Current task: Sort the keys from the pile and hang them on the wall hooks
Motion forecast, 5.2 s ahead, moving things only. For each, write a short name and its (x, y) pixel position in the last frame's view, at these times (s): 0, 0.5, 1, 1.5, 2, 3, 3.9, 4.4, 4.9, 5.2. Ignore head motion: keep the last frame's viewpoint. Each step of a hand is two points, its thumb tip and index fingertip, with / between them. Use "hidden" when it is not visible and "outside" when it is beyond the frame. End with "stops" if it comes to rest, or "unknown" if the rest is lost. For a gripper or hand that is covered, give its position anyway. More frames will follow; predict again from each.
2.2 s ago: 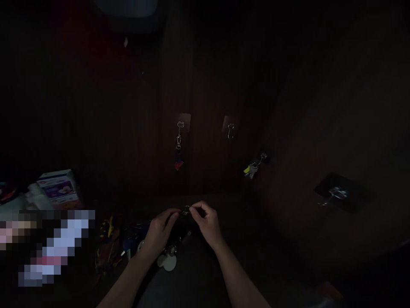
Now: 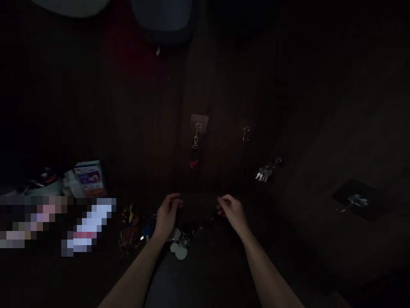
black-headed key with clasp: hidden hidden hidden hidden (174, 225) (162, 219) (178, 231) (177, 234) (177, 228) (183, 225)
left hand: (178, 200)/(180, 196) (177, 202)/(182, 199) (174, 224)/(185, 219) (161, 216)/(170, 209) (171, 223)/(180, 219) (163, 203)/(161, 205) (178, 220)/(182, 221) (181, 228)/(184, 226) (181, 224)/(179, 227) (181, 221)/(184, 227)
right hand: (219, 197)/(219, 203) (209, 213)/(208, 218) (213, 210)/(211, 212) (213, 216)/(208, 209) (204, 218)/(203, 219) (197, 219)/(193, 218) (194, 218)/(190, 213) (190, 221)/(186, 216) (182, 226)/(181, 224) (188, 223)/(188, 223)

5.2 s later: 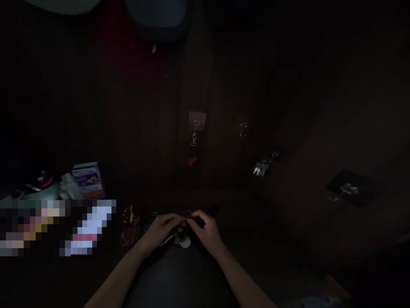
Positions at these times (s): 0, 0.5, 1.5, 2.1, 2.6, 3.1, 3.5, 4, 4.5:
black-headed key with clasp: (186, 222) (281, 216) (316, 219) (307, 215) stops
black car key with fob: (213, 211) (213, 211) (213, 211) (213, 211) (213, 211) (206, 221) (203, 215) (176, 207) (179, 211)
left hand: (183, 218)/(186, 223) (182, 218)/(183, 220) (184, 219)/(185, 221) (179, 215)/(182, 216) (171, 208)/(172, 206) (173, 214)/(177, 211) (176, 217)/(181, 211) (178, 214)/(178, 201) (172, 205)/(176, 206)
right hand: (190, 219)/(190, 220) (286, 203)/(286, 203) (313, 217)/(327, 214) (240, 212)/(234, 202) (215, 219)/(207, 214) (213, 215)/(211, 216) (212, 211)/(211, 211) (188, 202)/(187, 202) (189, 202)/(188, 202)

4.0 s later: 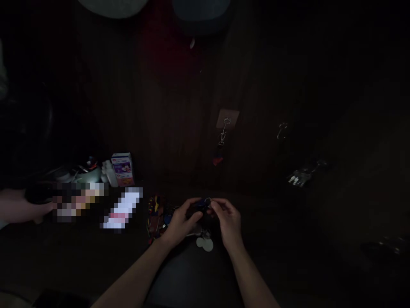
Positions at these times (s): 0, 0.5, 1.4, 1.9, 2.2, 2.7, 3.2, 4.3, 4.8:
black car key with fob: (201, 206) (203, 211) (201, 212) (203, 214) (203, 210) (199, 209) (204, 216) (215, 204) (282, 215)
left hand: (201, 213)/(202, 200) (196, 203)/(199, 205) (191, 200)/(198, 200) (201, 212)/(203, 210) (203, 216)/(201, 205) (195, 214)/(198, 201) (190, 214)/(201, 209) (192, 210)/(195, 204) (194, 213)/(197, 208)
right hand: (213, 202)/(211, 202) (213, 203)/(212, 203) (211, 206)/(210, 203) (213, 206)/(211, 204) (213, 206)/(209, 204) (212, 207)/(211, 206) (217, 206)/(212, 208) (228, 202)/(227, 200) (300, 205)/(295, 204)

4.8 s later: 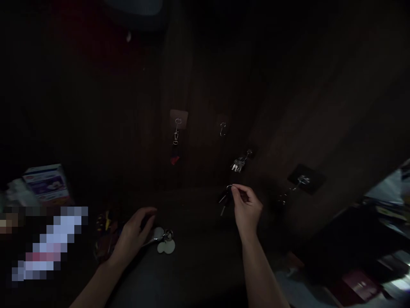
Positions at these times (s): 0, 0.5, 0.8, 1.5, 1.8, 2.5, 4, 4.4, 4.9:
black car key with fob: (225, 198) (278, 191) (280, 191) (276, 197) (274, 200) stops
key ring with blue tag: hidden hidden hidden hidden hidden (134, 219) (143, 216) (148, 213) (152, 215)
left hand: (153, 217)/(156, 211) (157, 220)/(160, 217) (157, 221)/(160, 220) (157, 223)/(162, 222) (150, 215)/(154, 209) (126, 205)/(131, 198) (141, 209)/(144, 209) (144, 208)/(146, 209) (152, 215)/(151, 206)
right hand: (235, 187)/(233, 186) (293, 186)/(292, 185) (295, 188)/(292, 185) unknown

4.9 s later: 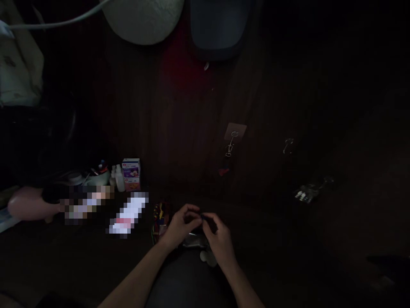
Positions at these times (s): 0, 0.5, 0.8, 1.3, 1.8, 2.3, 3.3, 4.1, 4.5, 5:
key ring with blue tag: (199, 220) (199, 223) (198, 224) (216, 210) (232, 156) (227, 157) (227, 160) stops
left hand: (200, 220)/(199, 211) (197, 215)/(195, 206) (198, 216)/(196, 207) (193, 210)/(193, 206) (196, 216)/(199, 211) (195, 215)/(198, 209) (168, 197)/(168, 194) (178, 215)/(181, 213) (178, 215)/(179, 214) (181, 205)/(181, 204)
right hand: (203, 221)/(201, 216) (206, 223)/(201, 220) (204, 223)/(200, 223) (222, 201)/(219, 204) (238, 149)/(237, 151) (232, 151)/(231, 154) (213, 217)/(211, 221) stops

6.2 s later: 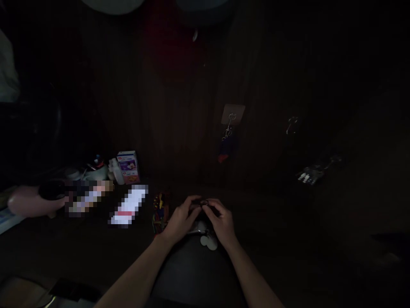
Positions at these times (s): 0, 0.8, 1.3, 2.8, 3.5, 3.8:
blue-headed key on a ring: (202, 209) (221, 202) (222, 202) (232, 145) (227, 143) (227, 151)
left hand: (201, 210)/(201, 199) (190, 196)/(204, 200) (202, 214)/(200, 200) (196, 198)/(198, 201) stops
right hand: (205, 206)/(202, 205) (226, 194)/(224, 195) (226, 195)/(227, 197) (235, 139)/(240, 138) (225, 134)/(230, 134) (225, 140)/(232, 142)

